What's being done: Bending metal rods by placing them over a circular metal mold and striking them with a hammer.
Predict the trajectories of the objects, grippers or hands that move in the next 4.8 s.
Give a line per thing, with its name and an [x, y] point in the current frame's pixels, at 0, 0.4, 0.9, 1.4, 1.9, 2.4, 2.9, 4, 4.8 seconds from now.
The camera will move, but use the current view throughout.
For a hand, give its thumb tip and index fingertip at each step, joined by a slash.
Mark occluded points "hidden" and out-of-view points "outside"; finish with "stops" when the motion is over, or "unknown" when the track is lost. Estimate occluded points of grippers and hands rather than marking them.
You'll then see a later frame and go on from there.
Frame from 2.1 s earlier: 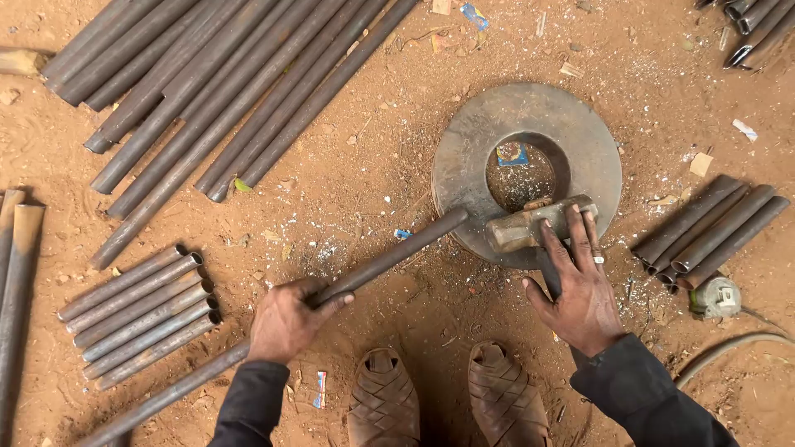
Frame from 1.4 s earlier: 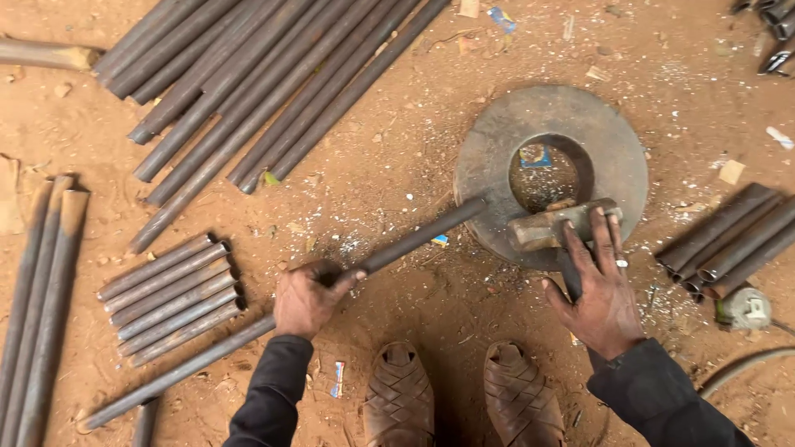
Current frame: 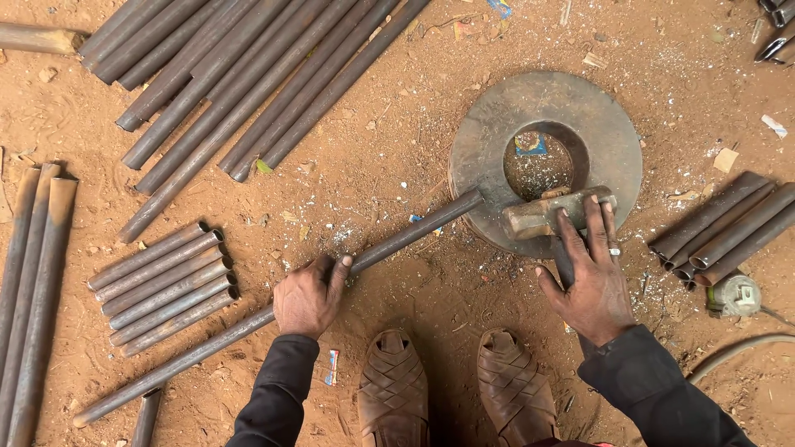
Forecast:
short sledgehammer with black handle: [564, 248] [564, 248] [571, 249] [575, 252] [572, 245] [565, 220] [575, 220] [659, 152] outside
long dark metal pipe: [281, 308] [278, 308] [279, 310] [279, 309] [271, 302] [265, 294] [257, 274] [254, 281] [254, 285]
left hand: [349, 260]/[333, 273] [352, 266]/[335, 272] [353, 266]/[336, 270] [351, 268]/[335, 272] [362, 260]/[334, 266] [364, 254]/[323, 268] [351, 238]/[312, 251] [360, 243]/[314, 253] [359, 241]/[310, 254]
right hand: [538, 272]/[559, 215] [547, 269]/[567, 217] [555, 273]/[560, 273] [560, 276]/[556, 274] [559, 296]/[555, 279] [552, 262]/[567, 235] [552, 265]/[563, 258] [620, 226]/[645, 184] [735, 234]/[751, 203]

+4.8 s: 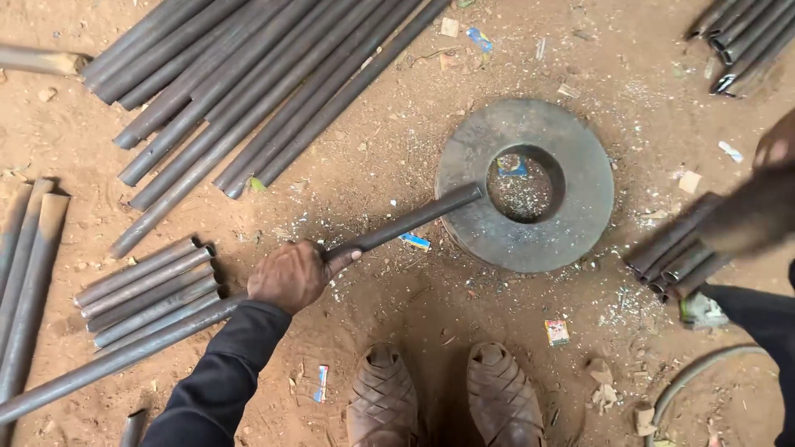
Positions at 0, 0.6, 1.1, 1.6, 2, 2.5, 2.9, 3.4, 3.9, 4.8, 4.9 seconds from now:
short sledgehammer with black handle: [758, 211] [676, 118] [548, 205] [787, 155] [536, 212] [587, 162] [590, 163] [535, 223] [538, 234] stops
long dark metal pipe: [248, 300] [246, 306] [244, 299] [254, 302] [241, 301] [252, 301] [255, 305] [238, 302] [145, 173] [317, 288] [317, 290]
left hand: [351, 258]/[303, 271] [352, 261]/[304, 278] [335, 249]/[312, 256] [336, 264]/[318, 270] [326, 272]/[290, 265] [331, 269]/[302, 280] [335, 269]/[306, 283] [316, 274]/[281, 287] [196, 159]/[175, 212] [332, 291]/[299, 279] [355, 275]/[323, 258]
right hand: [691, 250]/[703, 222] [615, 179]/[626, 158] [535, 260]/[539, 223] [727, 207]/[726, 215] [529, 260]/[530, 232] [560, 231]/[565, 208] [569, 234]/[566, 190] [524, 274]/[521, 265] [545, 277]/[572, 261] [414, 254]/[400, 229] [415, 261]/[399, 236]

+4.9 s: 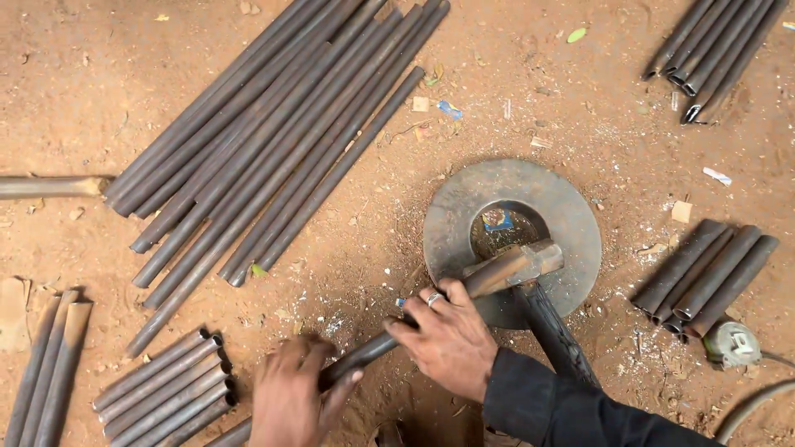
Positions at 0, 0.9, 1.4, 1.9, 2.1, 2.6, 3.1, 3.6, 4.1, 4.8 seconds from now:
short sledgehammer with black handle: [534, 303] [529, 302] [523, 299] [517, 296] [515, 295] [644, 245] [674, 251] [532, 266] [516, 244] [523, 253]
long dark metal pipe: [317, 382] [254, 388] [301, 354] [292, 354] [238, 387] [261, 378] [256, 369] [250, 385] [253, 369] [261, 364]
left hand: [352, 364]/[322, 349] [332, 346]/[302, 357] [339, 340]/[310, 349] [331, 340]/[305, 343] [321, 350]/[288, 361] [339, 340]/[306, 354] [333, 336]/[297, 352] [334, 344]/[299, 357] [335, 329]/[304, 342] [340, 332]/[306, 339]
right hand: [409, 344]/[391, 322] [526, 319]/[538, 312] unknown

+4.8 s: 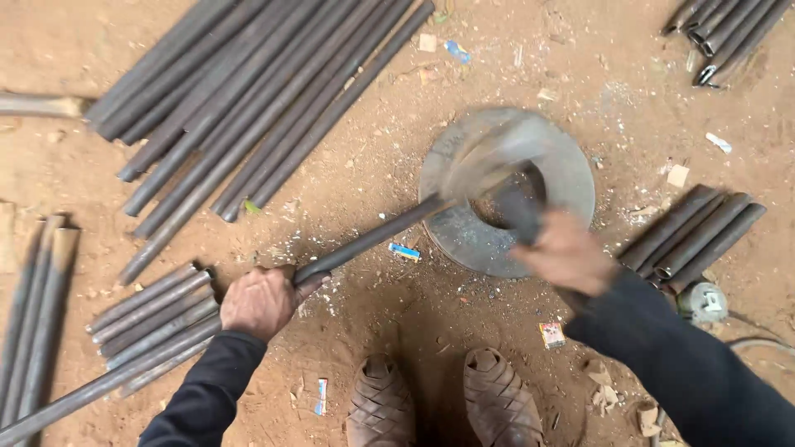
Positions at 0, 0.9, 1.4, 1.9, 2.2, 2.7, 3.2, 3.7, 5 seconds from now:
short sledgehammer with black handle: [515, 202] [481, 207] [501, 242] [495, 242] [484, 239] [491, 193] [493, 201] [508, 202] [495, 204]
long dark metal pipe: [236, 314] [231, 313] [235, 322] [224, 314] [199, 299] [236, 266] [234, 274] [198, 302] [209, 305]
left hand: [319, 281]/[283, 288] [300, 283]/[275, 283] [295, 295]/[275, 278] [293, 275]/[267, 286] [288, 258]/[246, 277] [289, 245]/[255, 267] [284, 249]/[252, 269] [283, 264]/[243, 290] [295, 276]/[251, 297]
right hand: [525, 242]/[535, 228] [483, 254]/[488, 222] [498, 279]/[507, 246] [494, 280]/[500, 246] [483, 275]/[489, 241] [494, 227]/[499, 222] [495, 241]/[500, 242] [503, 253]/[506, 236] [499, 247]/[503, 243]

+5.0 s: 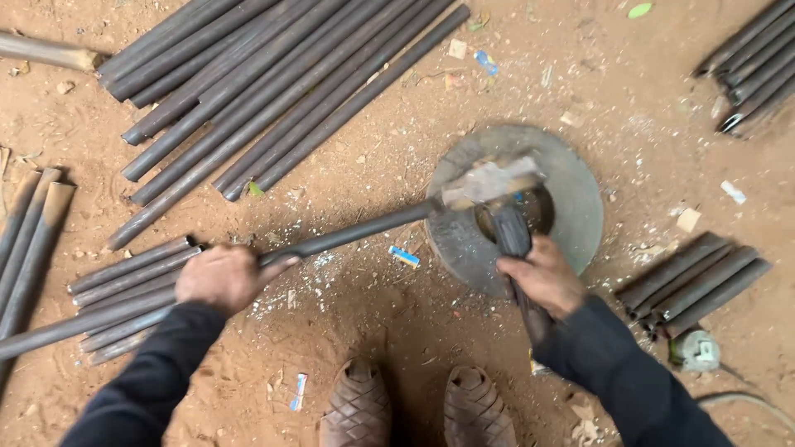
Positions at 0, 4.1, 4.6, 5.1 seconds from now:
short sledgehammer with black handle: [508, 223] hidden hidden [545, 248]
long dark metal pipe: [205, 284] [116, 398] stops
medium-length dark metal pipe: [363, 99] [363, 99] [353, 35] [357, 61]
left hand: [295, 267]/[248, 282] [119, 224]/[99, 216] [341, 68]/[329, 45] [355, 79]/[325, 41]

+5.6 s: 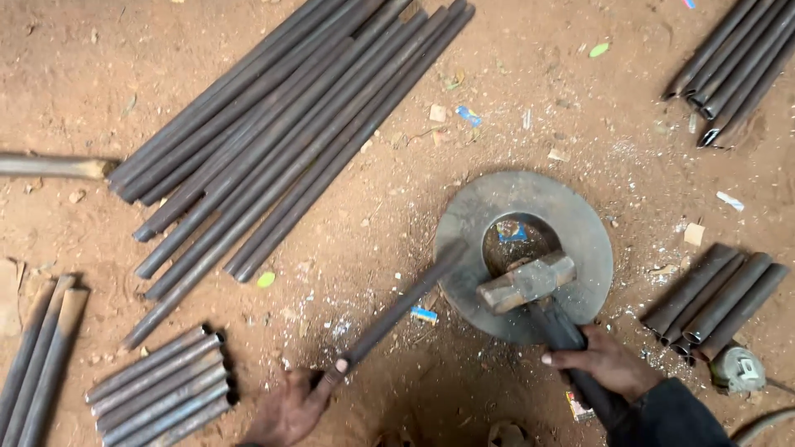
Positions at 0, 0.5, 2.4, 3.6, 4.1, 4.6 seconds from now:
short sledgehammer with black handle: [548, 315] [542, 320] [745, 266] [510, 285] [601, 229] [635, 209]
medium-length dark metal pipe: [329, 379] [320, 385] [311, 365] [296, 376] [309, 371] [310, 371]
left hand: [320, 387]/[330, 360] [323, 369]/[316, 397] [326, 361]/[300, 358] [330, 363]/[291, 376] [324, 355]/[303, 363] [329, 358]/[300, 358]
right hand: [549, 360]/[555, 360] [539, 358]/[552, 361] [706, 293]/[696, 272] [514, 341]/[513, 321] [565, 301]/[573, 275] [606, 288]/[602, 246]

